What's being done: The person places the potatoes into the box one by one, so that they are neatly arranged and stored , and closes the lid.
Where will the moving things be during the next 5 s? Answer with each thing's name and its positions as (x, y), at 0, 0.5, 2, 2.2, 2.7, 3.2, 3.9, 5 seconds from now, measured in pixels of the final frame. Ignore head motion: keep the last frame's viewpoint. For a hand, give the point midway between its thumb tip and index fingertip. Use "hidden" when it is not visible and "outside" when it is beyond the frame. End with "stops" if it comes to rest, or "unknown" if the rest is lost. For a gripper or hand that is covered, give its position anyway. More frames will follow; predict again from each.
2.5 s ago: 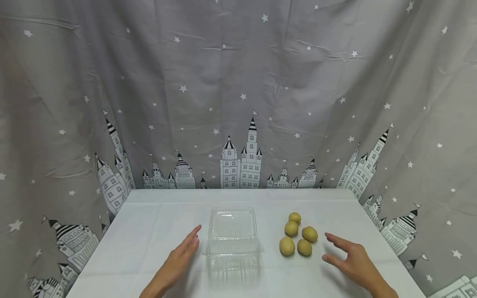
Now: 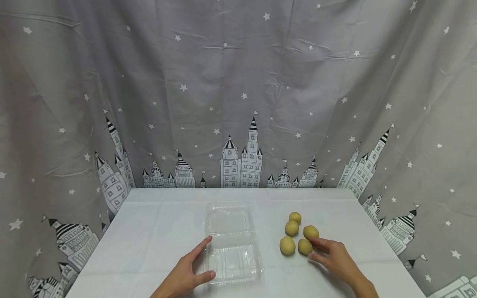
small yellow potato: (305, 247) (304, 247) (282, 230) (275, 229) (257, 232) (239, 244) (228, 257) (217, 270)
right hand: (299, 246) (296, 245) (274, 230) (268, 229) (249, 231) (231, 243) (219, 255) (207, 269)

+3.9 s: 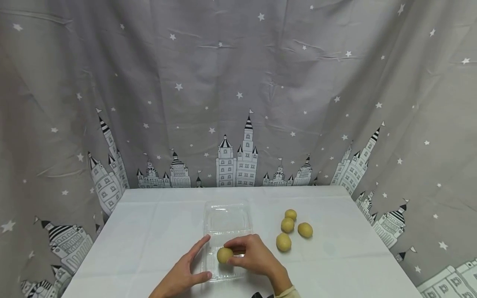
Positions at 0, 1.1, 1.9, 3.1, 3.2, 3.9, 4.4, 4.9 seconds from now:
small yellow potato: (225, 255) (215, 268) stops
right hand: (216, 253) (205, 267) (204, 268) (218, 252) (220, 250) (244, 244) (264, 245) (284, 246)

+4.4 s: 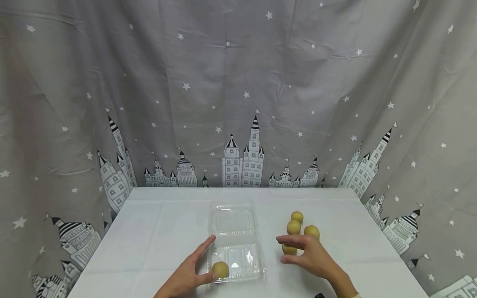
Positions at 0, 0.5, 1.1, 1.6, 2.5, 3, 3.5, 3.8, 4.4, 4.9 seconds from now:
right hand: (269, 247) (290, 248) (312, 244) (316, 239) (309, 233) (306, 232) (303, 231) (303, 231) (310, 234) (309, 236)

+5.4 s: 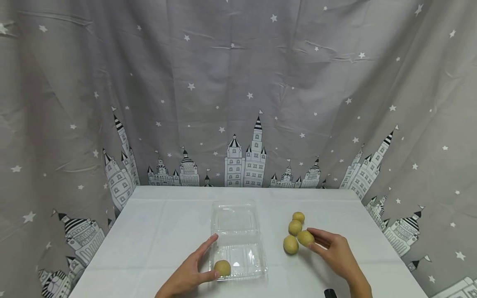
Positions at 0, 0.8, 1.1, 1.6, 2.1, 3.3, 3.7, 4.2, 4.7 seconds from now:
small yellow potato: (306, 238) (285, 232) (275, 231) (253, 234) (237, 242) (223, 251) stops
right hand: (297, 235) (278, 231) (267, 230) (245, 231) (228, 239) (214, 248) stops

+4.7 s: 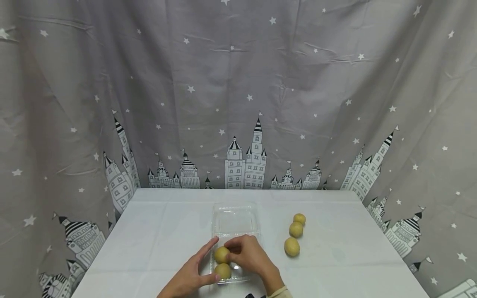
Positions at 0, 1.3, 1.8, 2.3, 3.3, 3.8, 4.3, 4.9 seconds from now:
small yellow potato: (291, 247) (291, 247) (291, 247) (291, 247) (292, 246) (290, 245) (292, 246) (283, 243)
right hand: (215, 252) (254, 240) (280, 244) (296, 248) (286, 246) (282, 244) (284, 244) (275, 241)

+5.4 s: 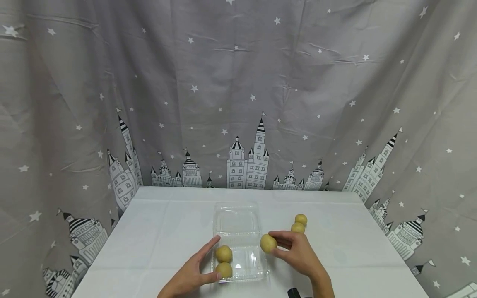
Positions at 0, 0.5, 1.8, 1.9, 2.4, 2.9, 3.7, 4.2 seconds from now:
small yellow potato: (268, 243) (254, 249) (240, 266) stops
right hand: (260, 241) (246, 248) (230, 265) (230, 265) (231, 261) (232, 262) (241, 252) (261, 248)

